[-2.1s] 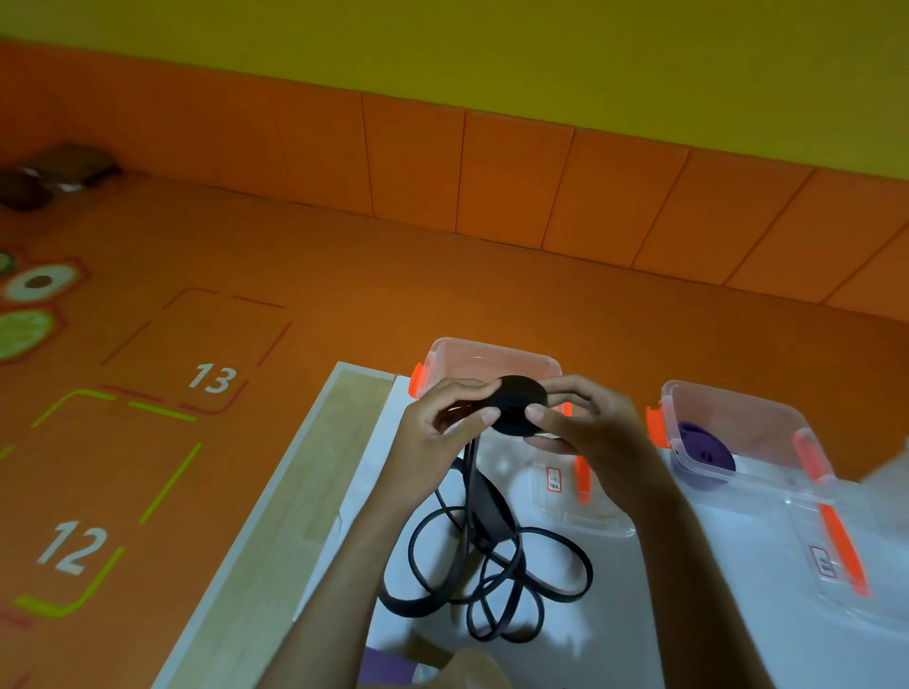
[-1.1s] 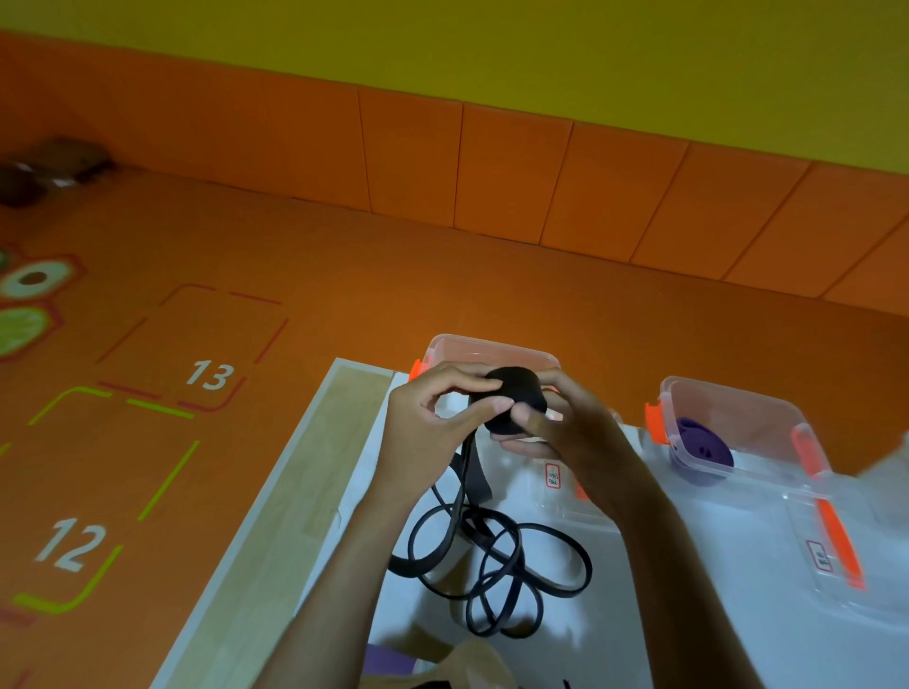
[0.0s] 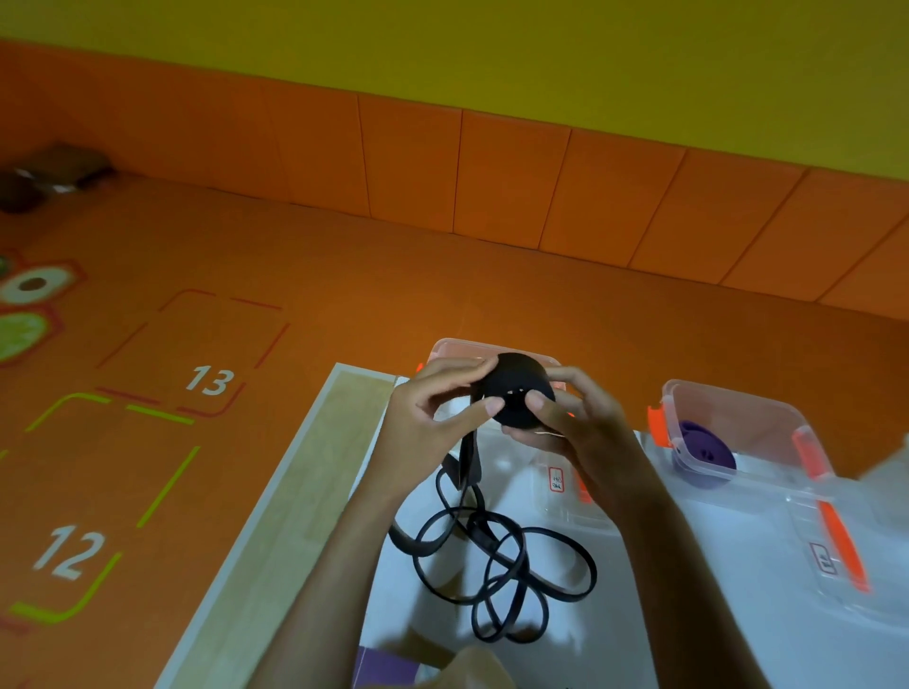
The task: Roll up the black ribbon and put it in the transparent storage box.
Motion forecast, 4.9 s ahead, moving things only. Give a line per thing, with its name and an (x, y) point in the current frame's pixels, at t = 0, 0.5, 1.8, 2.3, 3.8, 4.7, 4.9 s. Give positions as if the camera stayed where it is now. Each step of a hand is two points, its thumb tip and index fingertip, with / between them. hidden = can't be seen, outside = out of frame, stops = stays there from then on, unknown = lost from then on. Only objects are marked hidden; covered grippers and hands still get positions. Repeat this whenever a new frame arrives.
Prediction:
wide black ribbon: (513, 391) (510, 397) (513, 390) (516, 392) (642, 488) (604, 616) (582, 571)
left hand: (495, 399)/(494, 360) (488, 398)/(490, 359) (492, 392)/(491, 359) (499, 393)/(498, 346) (621, 490)/(600, 442) (604, 618)/(584, 565) (585, 580)/(569, 523)
right hand: (524, 393)/(523, 381) (522, 411)/(525, 382) (532, 400)/(533, 392) (534, 395)/(531, 395) (679, 504)/(642, 479) (652, 628)/(622, 559) (616, 587)/(599, 533)

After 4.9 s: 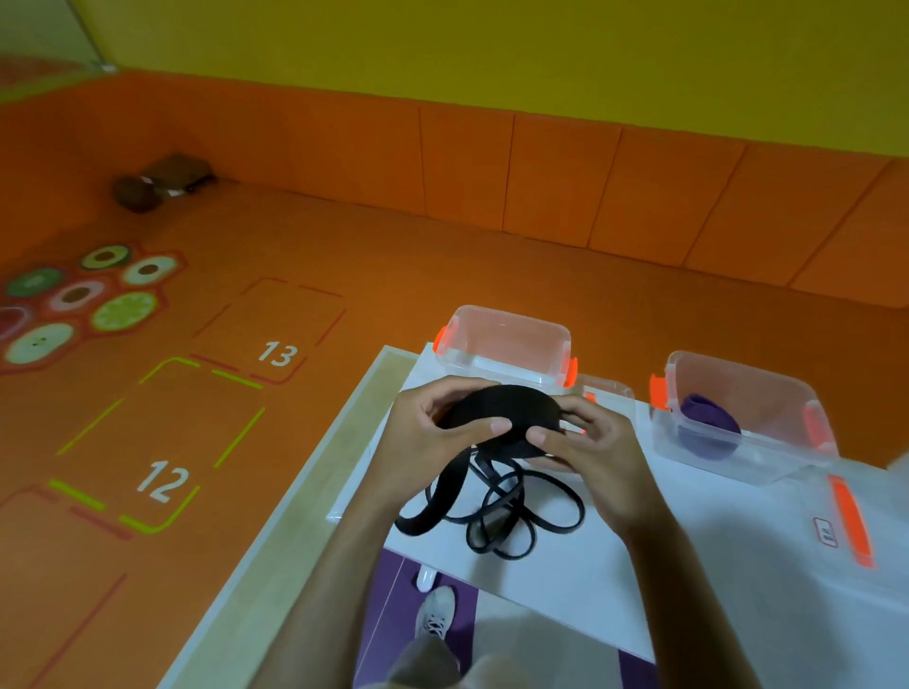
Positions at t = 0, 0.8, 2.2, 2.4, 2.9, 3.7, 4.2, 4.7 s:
wide black ribbon: (508, 419) (462, 321) (510, 336) (505, 340) (475, 326) (461, 334) (459, 305) (460, 307)
left hand: (507, 420)/(501, 384) (423, 335)/(428, 329) (392, 347)/(406, 352) (376, 327)/(393, 332) (390, 355)/(409, 368) (442, 336)/(451, 318) (436, 308)/(440, 285) (443, 299)/(442, 286)
right hand: (531, 428)/(531, 403) (472, 300)/(475, 281) (521, 333)/(531, 307) (514, 340)/(520, 311) (491, 323)/(492, 298) (470, 336)/(474, 308) (471, 300)/(479, 290) (475, 295)/(479, 303)

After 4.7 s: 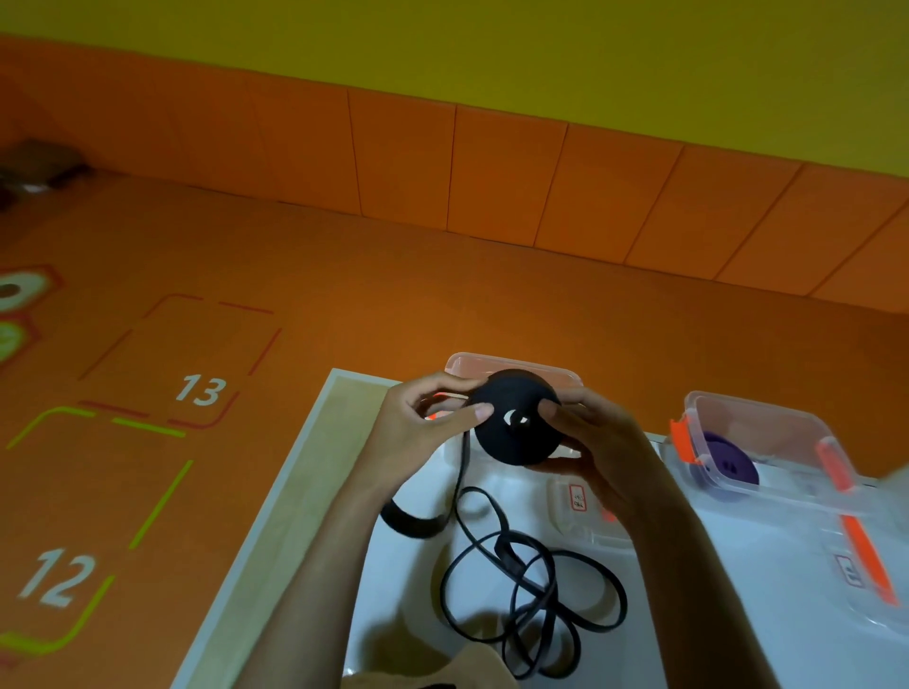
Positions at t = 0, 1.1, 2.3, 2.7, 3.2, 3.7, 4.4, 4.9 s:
wide black ribbon: (514, 418) (525, 425) (531, 433) (533, 438) (538, 419) (529, 388) (507, 419) (501, 430)
left hand: (488, 406)/(482, 384) (497, 400)/(490, 393) (504, 411)/(489, 398) (503, 417)/(484, 400) (512, 390)/(483, 372) (505, 378)/(492, 363) (497, 404)/(490, 400) (496, 405)/(480, 415)
right hand: (543, 407)/(535, 405) (557, 404)/(555, 379) (557, 408)/(558, 390) (549, 411)/(552, 389) (551, 396)/(564, 382) (546, 379)/(555, 370) (525, 414)/(530, 412) (517, 431)/(516, 436)

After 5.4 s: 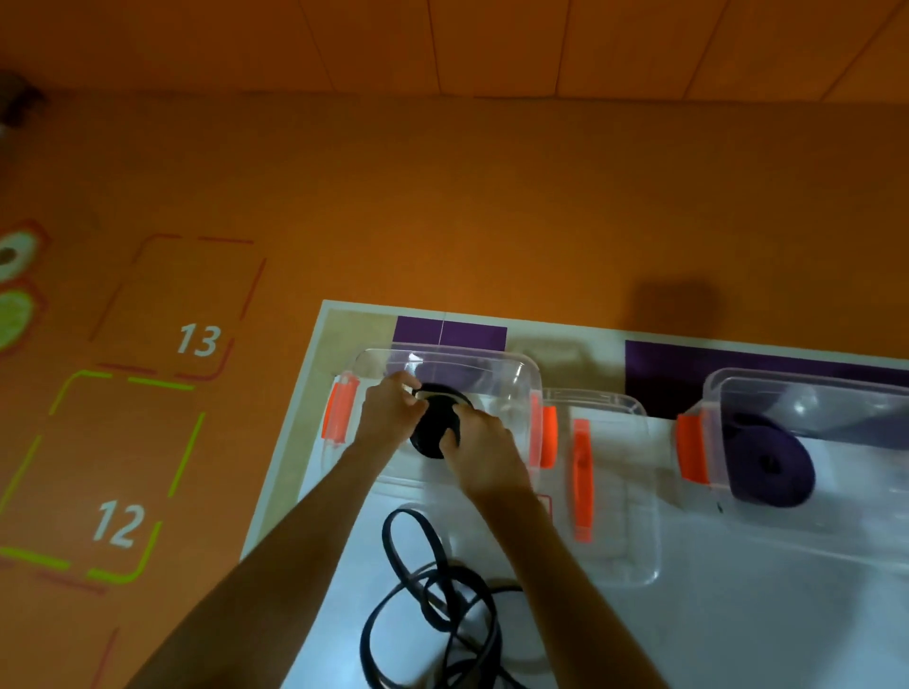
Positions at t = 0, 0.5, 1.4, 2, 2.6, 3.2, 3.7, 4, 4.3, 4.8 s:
narrow black ribbon: (443, 604) (443, 604) (464, 619) (472, 670) (463, 662) (450, 682) outside (405, 688) (423, 687) (482, 614)
left hand: (420, 401)/(413, 387) (368, 558)/(380, 534) outside outside (341, 645)/(339, 597) outside/(402, 663) outside outside outside outside
right hand: (451, 424)/(453, 410) (473, 622)/(462, 598) outside outside outside (421, 662)/(421, 670) (403, 671)/(416, 660) outside outside outside

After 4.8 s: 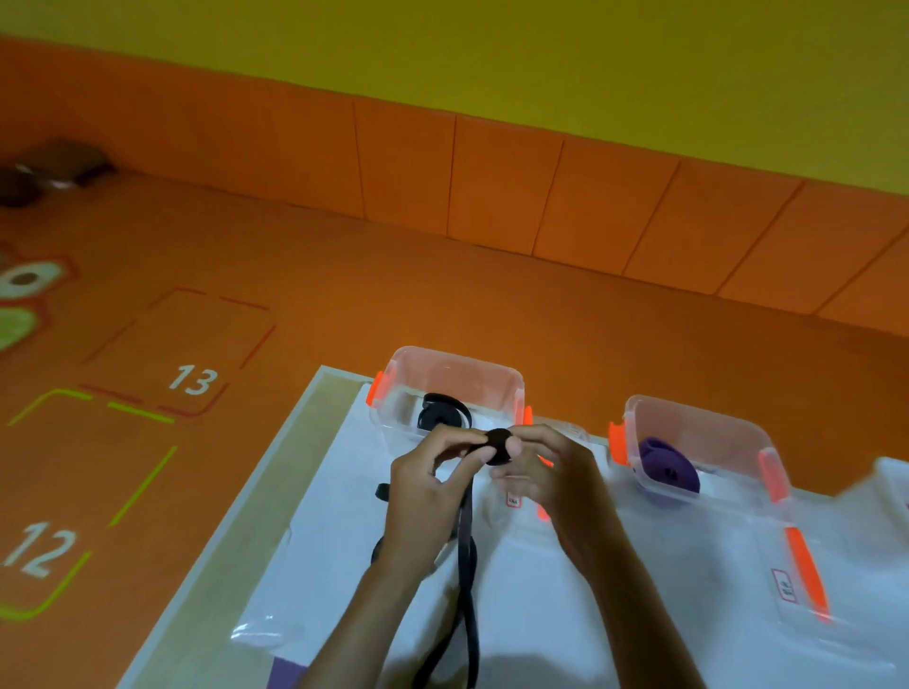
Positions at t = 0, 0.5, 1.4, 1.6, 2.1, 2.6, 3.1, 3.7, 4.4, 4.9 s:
narrow black ribbon: (497, 448) (514, 442) (458, 426) (452, 415) (434, 401) (422, 382) (424, 383) (422, 392) (420, 400) (413, 397)
left hand: (484, 448)/(488, 436) (496, 450)/(501, 429) (448, 419)/(453, 405) (441, 418)/(448, 390) (417, 408)/(419, 387) (403, 385)/(400, 371) (408, 383)/(407, 368) (402, 388)/(407, 363) (407, 395)/(398, 385) (395, 392)/(385, 371)
right hand: (503, 438)/(501, 436) (531, 432)/(519, 436) (460, 406)/(452, 406) (458, 400)/(451, 399) (439, 410)/(435, 398) (439, 387)/(435, 382) (435, 378)/(432, 378) (421, 409)/(433, 388) (429, 400)/(432, 388) (436, 407)/(429, 405)

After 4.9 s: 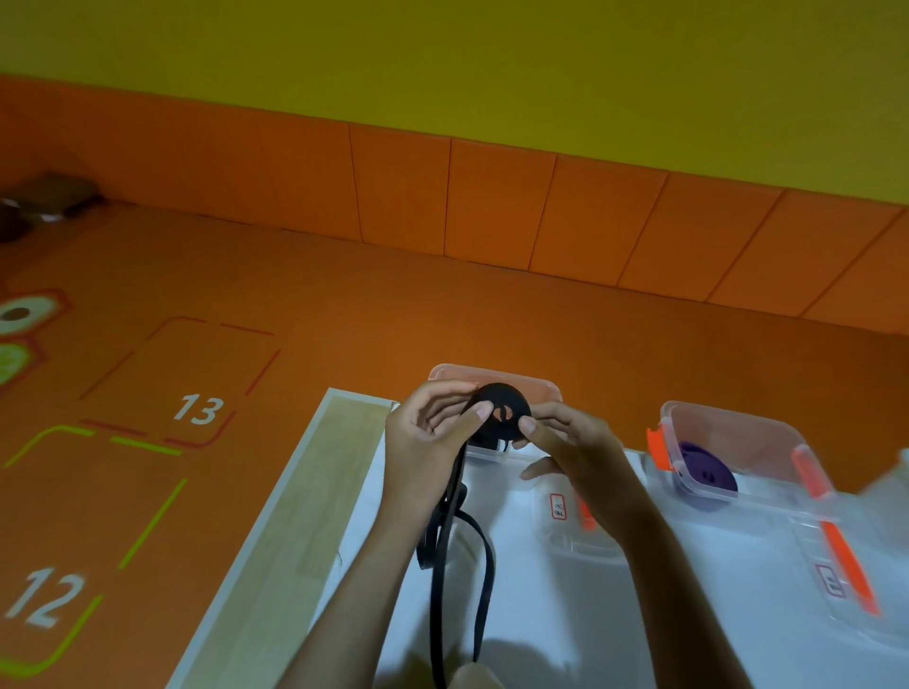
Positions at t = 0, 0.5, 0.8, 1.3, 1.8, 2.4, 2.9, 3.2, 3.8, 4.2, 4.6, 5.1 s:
narrow black ribbon: (500, 412) (505, 415) (509, 416) (509, 420) (507, 413) (506, 423) (500, 394) (506, 406) (509, 403) (504, 403) (487, 387) (492, 412)
left hand: (485, 407)/(474, 388) (488, 412)/(486, 391) (494, 421)/(492, 395) (497, 417)/(493, 401) (491, 409)/(480, 390) (488, 419)/(486, 394) (481, 398)/(477, 362) (494, 399)/(499, 376) (487, 397)/(488, 374) (493, 389)/(484, 370) (461, 387)/(451, 341) (463, 413)/(470, 373)
right hand: (522, 420)/(511, 419) (516, 422)/(515, 417) (521, 424)/(524, 421) (521, 408)/(520, 412) (525, 423)/(521, 411) (501, 436)/(516, 423) (516, 396)/(509, 395) (517, 394)/(510, 390) (530, 415)/(521, 396) (526, 403)/(519, 404) (521, 393)/(518, 380) (512, 409)/(512, 405)

